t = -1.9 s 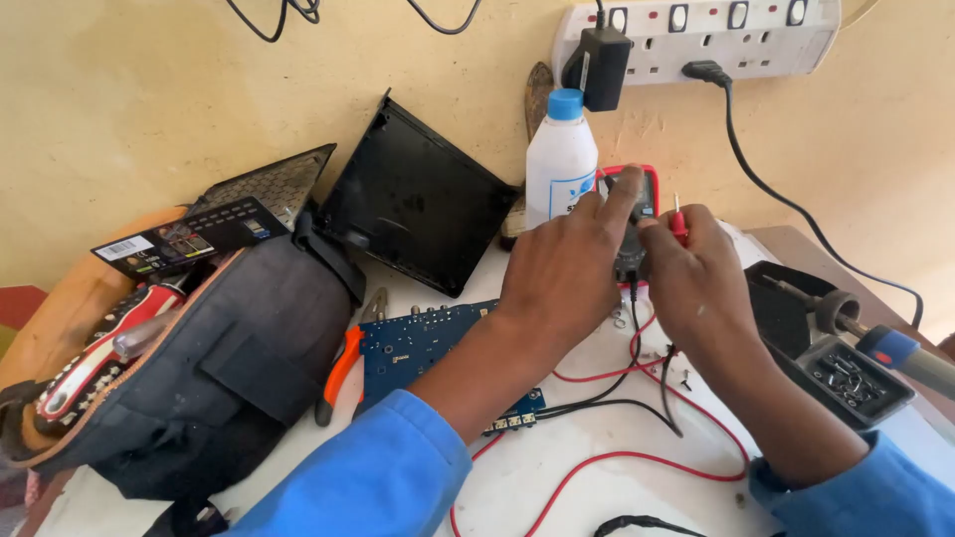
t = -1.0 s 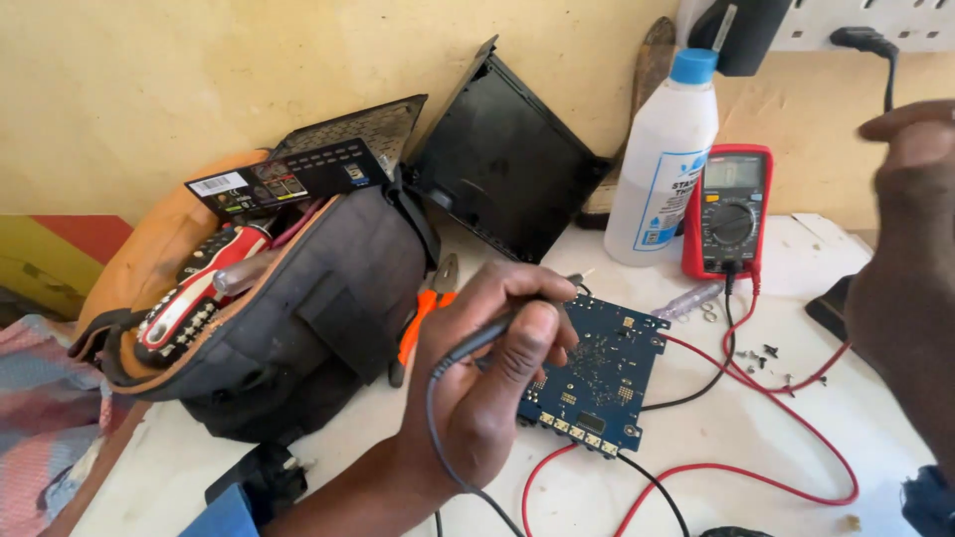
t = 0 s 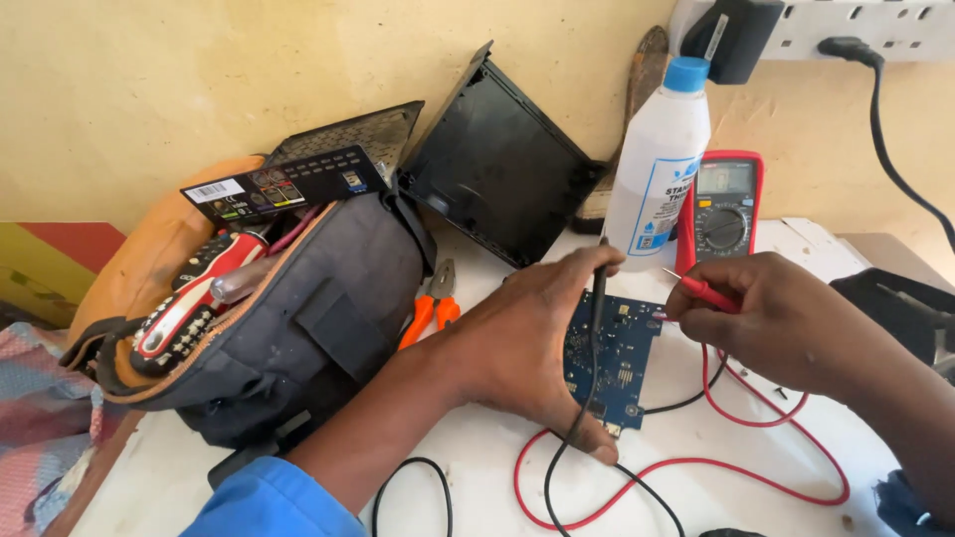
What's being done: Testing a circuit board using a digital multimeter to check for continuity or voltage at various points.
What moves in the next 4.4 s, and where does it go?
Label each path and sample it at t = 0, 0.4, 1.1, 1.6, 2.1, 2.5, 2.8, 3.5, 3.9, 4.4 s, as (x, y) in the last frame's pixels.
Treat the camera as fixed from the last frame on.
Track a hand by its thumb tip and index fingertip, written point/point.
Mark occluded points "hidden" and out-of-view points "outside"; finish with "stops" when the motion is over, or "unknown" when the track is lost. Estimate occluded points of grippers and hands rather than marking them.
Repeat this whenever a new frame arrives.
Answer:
blue circuit board: (600, 355) (605, 334) (588, 319) (587, 314) (583, 313) (571, 298) (572, 289) (577, 326) stops
black multimeter probe: (600, 291) (610, 283) (592, 272) (590, 276) (582, 271) (572, 256) (566, 239) (583, 283) stops
red multimeter probe: (710, 294) (708, 290) (739, 274) (678, 318) (664, 322) (655, 341) (704, 275) (696, 298) (694, 325) (678, 322)
clear-handled tester screwdriver: (671, 304) (671, 304) (671, 304) (658, 297) (647, 291) (640, 288) (638, 310) (638, 310) (626, 294) hidden
left hand: (612, 458)/(622, 253) (625, 434)/(637, 246) (637, 413)/(599, 244) (641, 398)/(593, 239) (628, 392)/(579, 233) (629, 353)/(566, 219) (622, 327)/(563, 208) (623, 413)/(582, 249) (622, 410)/(589, 256) (619, 416)/(592, 262)
right hand: (690, 317)/(675, 332) (686, 311)/(688, 327) (724, 298)/(739, 324) (641, 323)/(654, 327) (642, 336)/(655, 332) (646, 370)/(664, 358) (689, 298)/(681, 300) (675, 317)/(666, 346) (682, 364)/(722, 377) (653, 340)/(619, 349)

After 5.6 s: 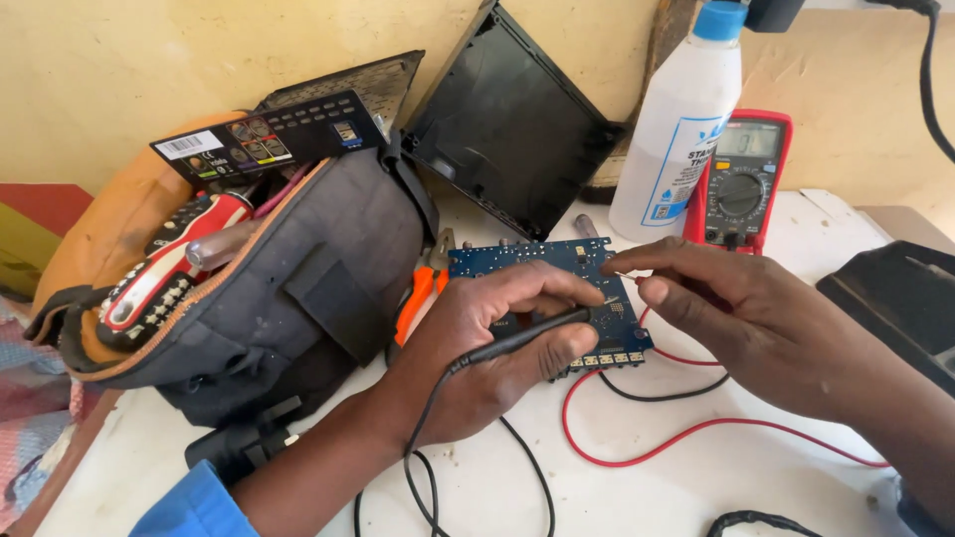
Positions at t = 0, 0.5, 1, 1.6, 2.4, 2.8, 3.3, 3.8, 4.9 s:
black multimeter probe: (530, 333) (530, 344) (519, 347) (545, 374) (556, 381) (547, 349) stops
red multimeter probe: (675, 282) (661, 340) (654, 329) (655, 318) (657, 303) (682, 312) (763, 331) (735, 349) (732, 347)
left hand: (590, 336)/(600, 307) (587, 337)/(590, 325) (581, 339)/(581, 339) (599, 369)/(605, 340) (608, 380)/(617, 353) (589, 362)/(600, 355) (594, 365)/(595, 362) stops
right hand: (644, 288)/(606, 275) (610, 384)/(621, 350) (611, 381)/(623, 351) (636, 287)/(648, 370) (658, 309)/(628, 289) (681, 332)/(637, 273) (678, 342)/(663, 346) (649, 357)/(636, 363) (646, 356)/(637, 367)

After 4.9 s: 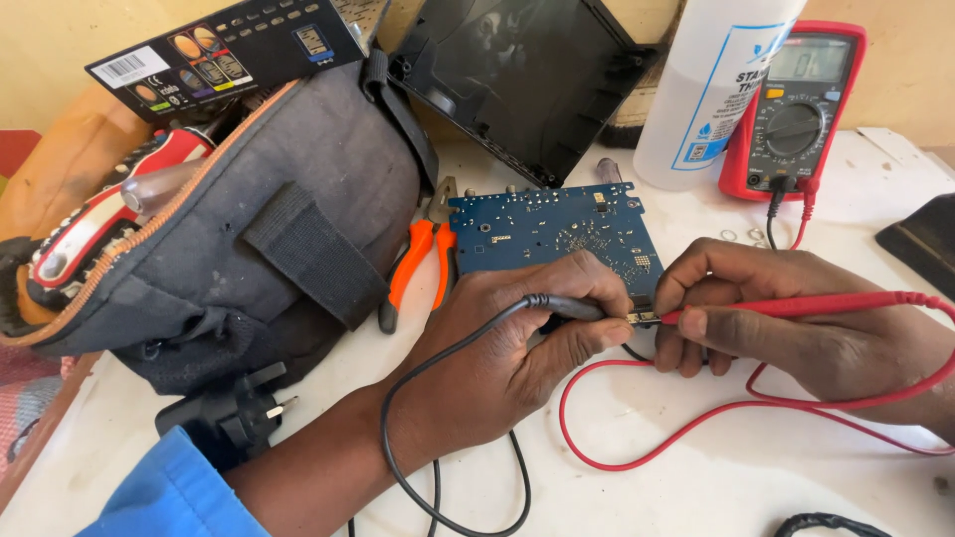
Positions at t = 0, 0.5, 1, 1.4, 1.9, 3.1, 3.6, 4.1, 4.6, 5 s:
black multimeter probe: (571, 306) (576, 311) (579, 309) (570, 297) (566, 295) (565, 292) (564, 292) (565, 289) (571, 289) (562, 285)
red multimeter probe: (783, 307) (784, 304) (782, 304) (786, 304) (785, 303) (785, 306) (784, 306) (757, 337) (735, 356) (751, 351)
left hand: (624, 326)/(619, 325) (629, 327)/(619, 330) (632, 324)/(621, 324) (627, 316)/(618, 320) (624, 312)/(615, 317) (621, 312)/(612, 315) (622, 312)/(610, 317) (618, 307)/(611, 314) (624, 313)/(613, 319) (616, 303)/(610, 310)
right hand: (679, 318)/(667, 329) (677, 318)/(662, 330) (679, 318)/(662, 330) (676, 316)/(666, 331) (677, 315)/(663, 328) (676, 316)/(664, 325) (677, 318)/(659, 329) (640, 341)/(652, 308) (648, 338)/(650, 318) (651, 343)/(643, 310)

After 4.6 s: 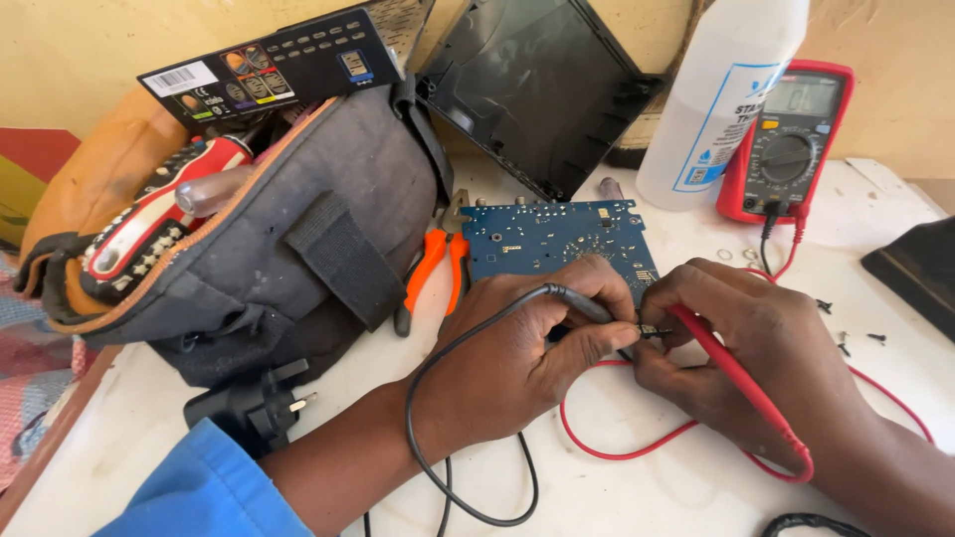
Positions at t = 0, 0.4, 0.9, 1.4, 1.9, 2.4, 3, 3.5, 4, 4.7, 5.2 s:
red multimeter probe: (731, 370) (746, 365) (804, 329) (796, 340) (796, 336) (793, 327) (792, 325) (795, 330) (781, 348) (786, 360) (789, 359)
left hand: (633, 326)/(621, 332) (627, 316)/(619, 323) (631, 339)/(644, 311) (635, 337)/(647, 324) stops
right hand: (649, 352)/(652, 332) (653, 356)/(646, 325) (693, 325)/(675, 324) (678, 346)/(675, 341) (672, 360)/(669, 345) (684, 345)/(669, 337) (675, 345)/(673, 338) (671, 349)/(673, 341) (654, 353)/(679, 351) (646, 351)/(686, 355) (644, 348)/(689, 354)

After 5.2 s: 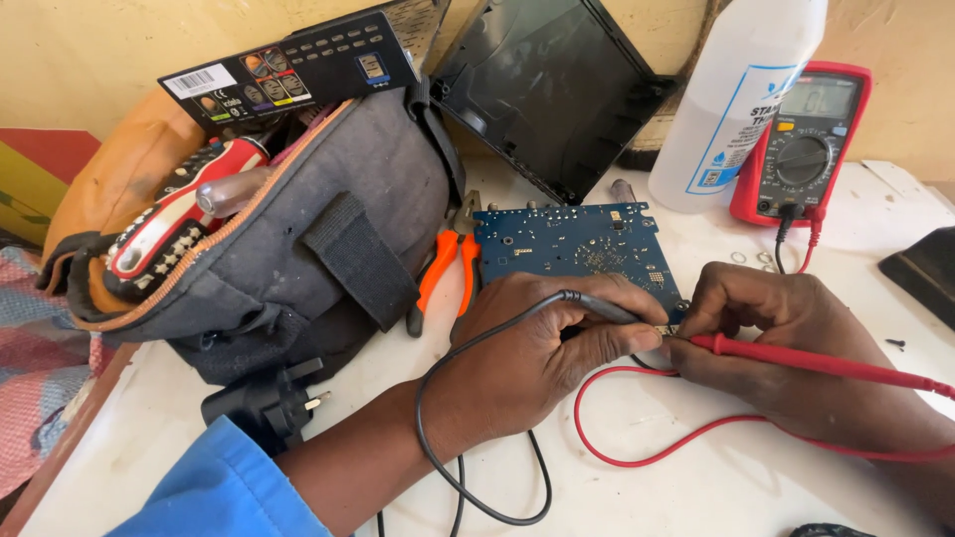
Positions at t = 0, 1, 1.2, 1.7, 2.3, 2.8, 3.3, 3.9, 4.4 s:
red multimeter probe: (806, 362) (803, 359) (802, 359) (800, 363) (906, 319) (813, 274) (792, 284) (784, 288) (782, 286)
right hand: (657, 350)/(703, 357) (666, 352)/(693, 359) (667, 352)/(695, 356) (656, 357)/(701, 360) (740, 290)/(723, 327) (725, 292)/(701, 276) (718, 312)/(698, 316) (710, 322)/(692, 321) (705, 316)/(682, 321)

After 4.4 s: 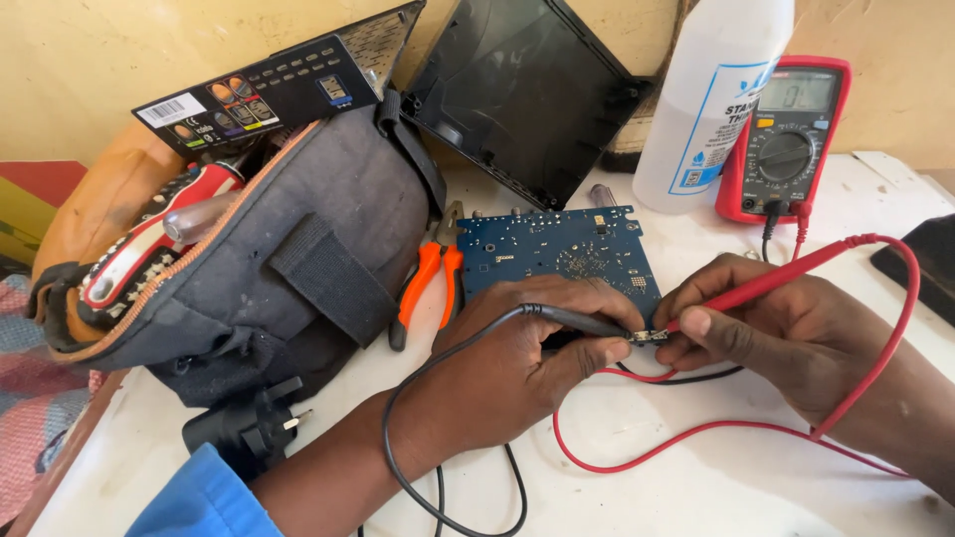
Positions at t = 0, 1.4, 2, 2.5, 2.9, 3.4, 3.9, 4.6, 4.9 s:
black multimeter probe: (579, 321) (607, 331) (611, 354) (619, 370) (622, 375) (635, 387) (592, 339) (588, 335) (579, 329)
left hand: (630, 339)/(634, 334) (640, 349)/(645, 343) (632, 351)/(646, 353) (641, 364)/(645, 355) (632, 368)/(640, 363) (655, 362)/(649, 357) (657, 352)/(652, 340) (678, 351)/(661, 340) (685, 357)/(663, 345)
right hand: (685, 318)/(665, 323) (669, 310)/(667, 310) (665, 309)/(663, 317) (667, 310)/(663, 316) (667, 311)/(664, 316) (667, 317)/(664, 318) (664, 308)/(663, 322) (668, 317)/(656, 316) (679, 316)/(667, 316)

